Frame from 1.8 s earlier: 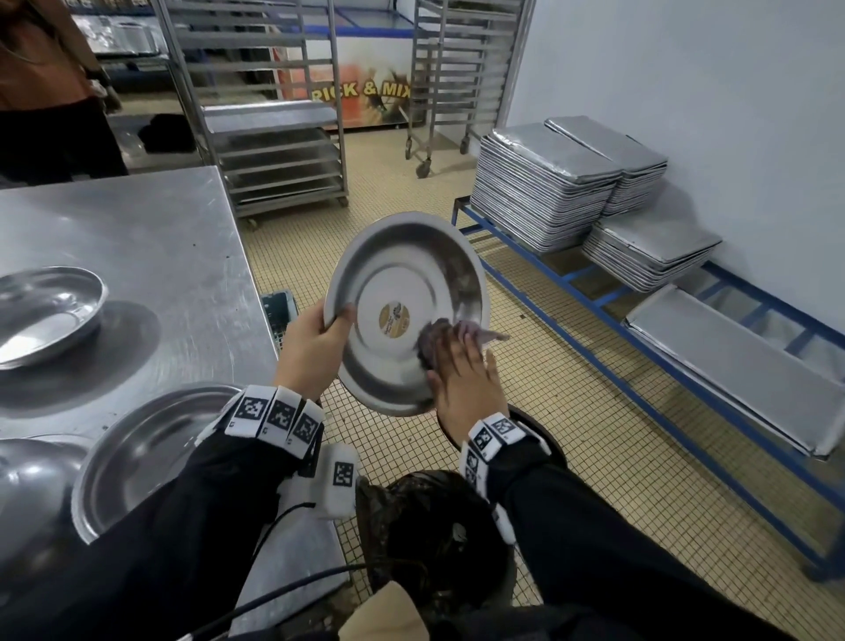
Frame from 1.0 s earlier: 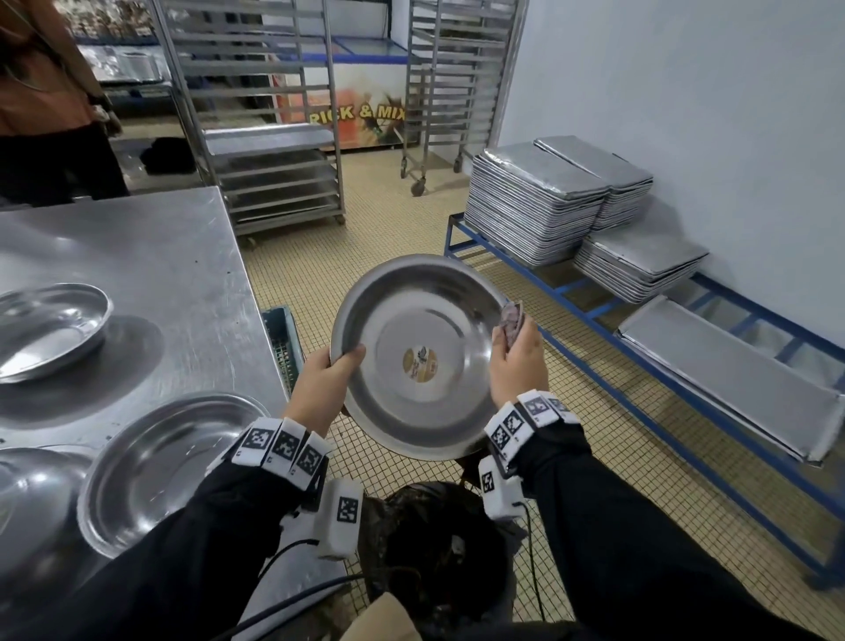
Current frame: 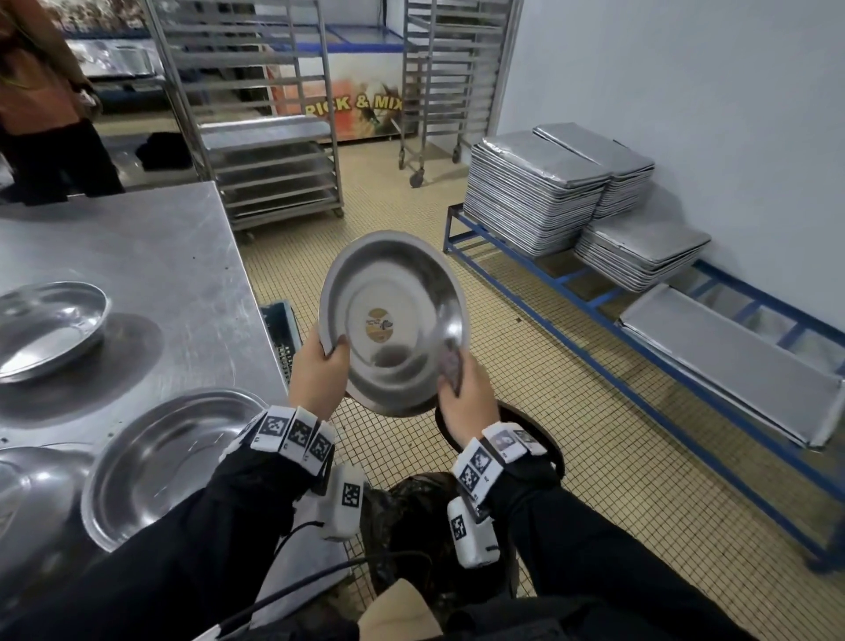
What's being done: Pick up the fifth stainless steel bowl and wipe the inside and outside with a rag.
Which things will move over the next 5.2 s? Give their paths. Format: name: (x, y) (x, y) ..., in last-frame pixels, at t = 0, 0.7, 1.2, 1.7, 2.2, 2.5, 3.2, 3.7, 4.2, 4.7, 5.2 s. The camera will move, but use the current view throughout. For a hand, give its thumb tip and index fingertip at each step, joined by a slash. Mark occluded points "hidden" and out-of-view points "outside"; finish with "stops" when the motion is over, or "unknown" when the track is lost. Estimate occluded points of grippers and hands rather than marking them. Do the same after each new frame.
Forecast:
shallow steel bowl with gold sticker: (393, 322) (416, 299) (435, 335) (431, 312) (397, 309) (424, 314) (416, 311) (410, 354) (384, 294) (391, 323) (389, 333)
grey-purple rag: (452, 366) (404, 368) (521, 292) (528, 335) (480, 349) (408, 366) (482, 338) (497, 337) (473, 340) (400, 378) (442, 375)
left hand: (346, 332)/(354, 325) (361, 299)/(371, 307) (373, 325)/(383, 330) (393, 345)/(383, 321) (350, 333)/(351, 321) (364, 306)/(368, 317) (359, 310)/(366, 326) (344, 333)/(351, 333) (351, 342)/(348, 330) (328, 316)/(341, 326) (328, 322)/(344, 332)
right hand: (438, 378)/(452, 348) (409, 389)/(402, 364) (504, 312)/(531, 280) (515, 329)/(519, 334) (468, 354)/(478, 339) (405, 398)/(398, 359) (468, 359)/(473, 330) (485, 342)/(497, 339) (466, 339)/(468, 338) (397, 394)/(390, 373) (424, 396)/(432, 372)

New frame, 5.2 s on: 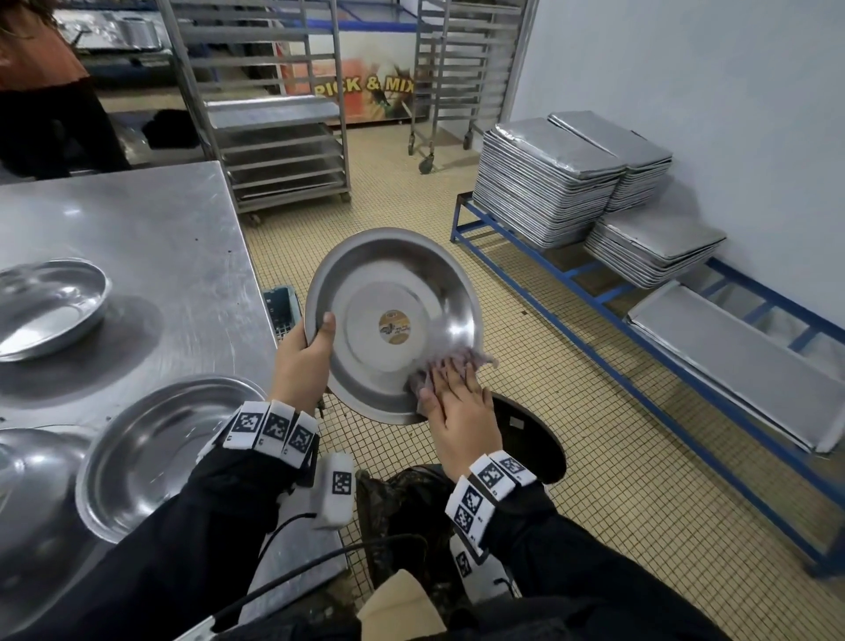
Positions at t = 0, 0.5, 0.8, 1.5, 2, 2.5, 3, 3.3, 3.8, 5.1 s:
shallow steel bowl with gold sticker: (393, 325) (408, 372) (408, 357) (420, 354) (427, 316) (411, 310) (415, 327) (414, 292) (416, 318) (422, 278)
grey-purple rag: (446, 370) (480, 315) (495, 335) (509, 334) (522, 321) (507, 315) (511, 307) stops
left hand: (330, 312)/(346, 323) (341, 347)/(349, 356) (341, 352)/(344, 345) (348, 326)/(362, 334) (349, 299)/(375, 306) (339, 314)/(363, 322) (331, 295)/(361, 297) (346, 298)/(374, 303) (329, 281)/(367, 281) (355, 277)/(369, 267)
right hand: (426, 392)/(435, 366) (481, 316)/(484, 314) (494, 331)/(493, 334) (512, 325)/(503, 330) (518, 316)/(514, 317) (504, 313)/(501, 316) (508, 303)/(502, 301) (508, 301)/(503, 302) (509, 308)/(505, 303) (507, 308)/(507, 308)

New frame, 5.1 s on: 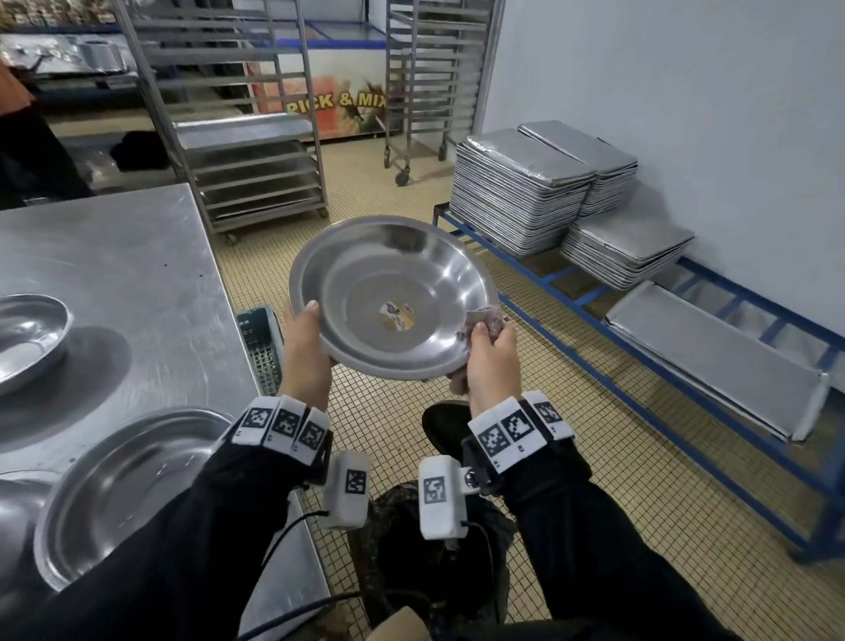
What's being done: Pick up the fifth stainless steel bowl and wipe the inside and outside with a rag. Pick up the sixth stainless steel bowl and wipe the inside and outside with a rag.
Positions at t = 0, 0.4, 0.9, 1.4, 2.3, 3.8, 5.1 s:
shallow steel bowl with gold sticker: (393, 297) (398, 301) (397, 309) (408, 305) (126, 374) (129, 360) (114, 368)
deep steel bowl with barcode label: (16, 535) (16, 535) (16, 535) (16, 535) (16, 535) (16, 535) outside
grey-purple rag: (483, 322) (501, 305) (502, 309) (506, 323) (220, 334) (160, 292) outside
left hand: (325, 300)/(339, 289) (301, 289)/(344, 290) (311, 295)/(334, 303) (336, 330)/(349, 321) outside outside outside
right hand: (481, 323)/(481, 323) (497, 310)/(491, 312) (501, 311)/(493, 313) (498, 323)/(497, 324) (215, 340)/(214, 345) (156, 300)/(161, 302) outside

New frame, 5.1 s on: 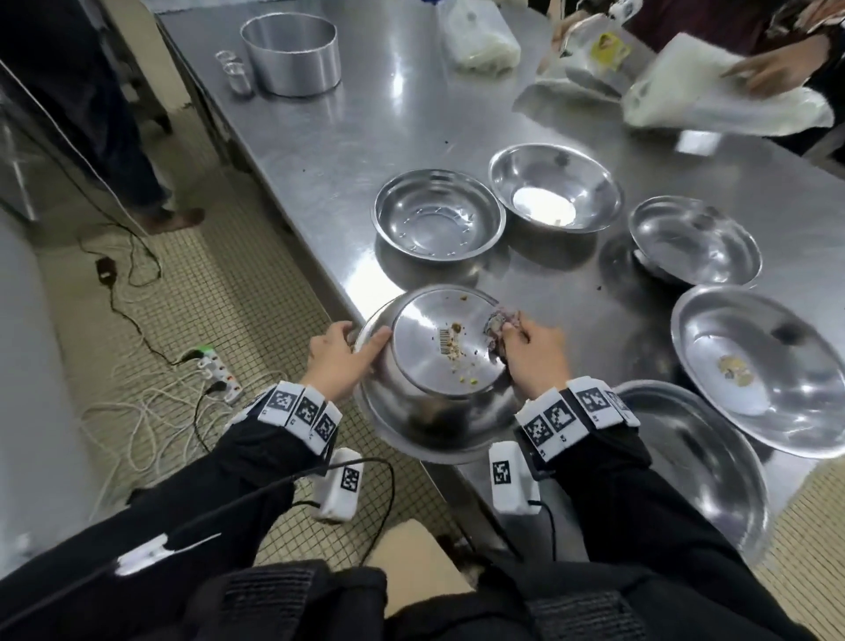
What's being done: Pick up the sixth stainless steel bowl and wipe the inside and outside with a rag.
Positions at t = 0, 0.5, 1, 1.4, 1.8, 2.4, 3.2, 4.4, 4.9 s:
deep steel bowl with barcode label: (442, 370) (394, 376) (502, 393) outside outside outside outside outside outside
grey-purple rag: (499, 326) (471, 343) (648, 372) outside outside outside outside outside outside
left hand: (390, 328)/(349, 327) (334, 311)/(345, 350) (448, 281)/(446, 314) outside/(793, 491) outside outside outside outside outside
right hand: (510, 324)/(504, 314) (483, 343)/(483, 339) (662, 382)/(654, 367) outside outside outside outside outside outside

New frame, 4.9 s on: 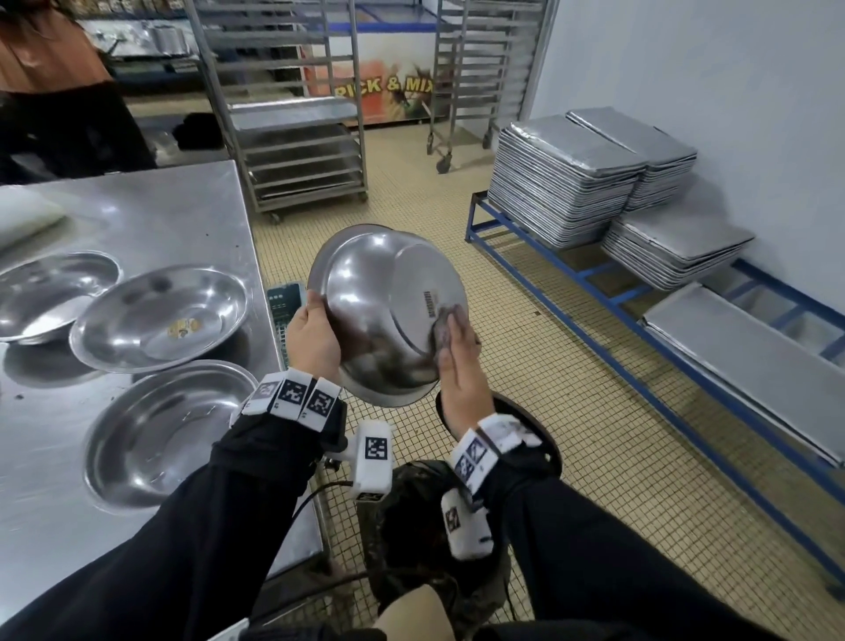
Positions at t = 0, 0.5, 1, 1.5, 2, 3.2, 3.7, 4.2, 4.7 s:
deep steel bowl with barcode label: (387, 313) (394, 335) (386, 348) (409, 358) (407, 353) (402, 371) (416, 354) (422, 354) (425, 379)
grey-purple rag: (445, 328) (470, 295) (466, 364) (465, 299) (467, 297) (441, 320) (472, 315) (470, 300) (495, 334)
left hand: (312, 287)/(334, 299) (323, 296)/(348, 315) (342, 305)/(349, 328) (369, 291)/(367, 323) (397, 289)/(390, 322) (387, 301)/(382, 318) (379, 280)/(373, 309) (403, 291)/(394, 323) (378, 321)/(380, 326)
right hand: (437, 347)/(451, 306) (471, 298)/(474, 278) (466, 345)/(476, 321) (470, 302)/(462, 304) (443, 298)/(447, 272) (444, 334)/(446, 309) (482, 321)/(469, 323) (468, 308)/(470, 296) (497, 335)/(491, 341)

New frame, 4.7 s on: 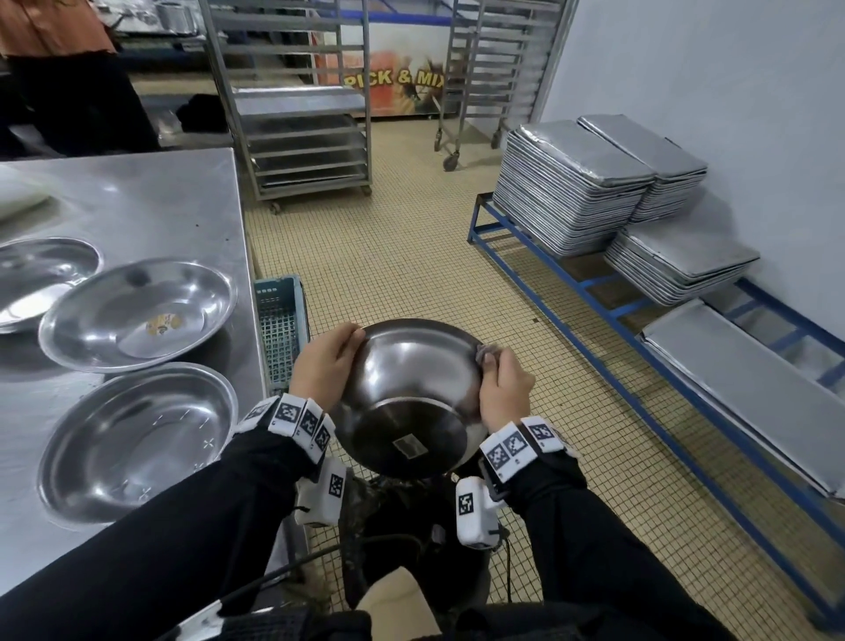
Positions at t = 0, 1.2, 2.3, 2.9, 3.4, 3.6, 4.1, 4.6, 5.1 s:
deep steel bowl with barcode label: (409, 397) (418, 379) (415, 393) (411, 382) (422, 369) (418, 368) (421, 372) (422, 391) (422, 387)
grey-purple rag: (486, 353) (481, 335) (483, 340) (444, 323) (476, 312) (478, 337) (474, 299) (480, 336) (451, 326)
left hand: (363, 333)/(366, 338) (376, 309)/(374, 330) (377, 341)/(382, 332) (387, 318)/(387, 333) (380, 304)/(382, 330) (368, 301)/(371, 330) (375, 300)/(380, 327) (376, 326)/(383, 318) (399, 319)/(394, 344)
right hand: (488, 355)/(481, 360) (489, 346)/(479, 337) (476, 340)/(470, 345) (454, 342)/(451, 312) (487, 318)/(474, 318) (479, 348)/(473, 334) (482, 303)/(482, 291) (483, 334)/(476, 341) (457, 344)/(462, 306)

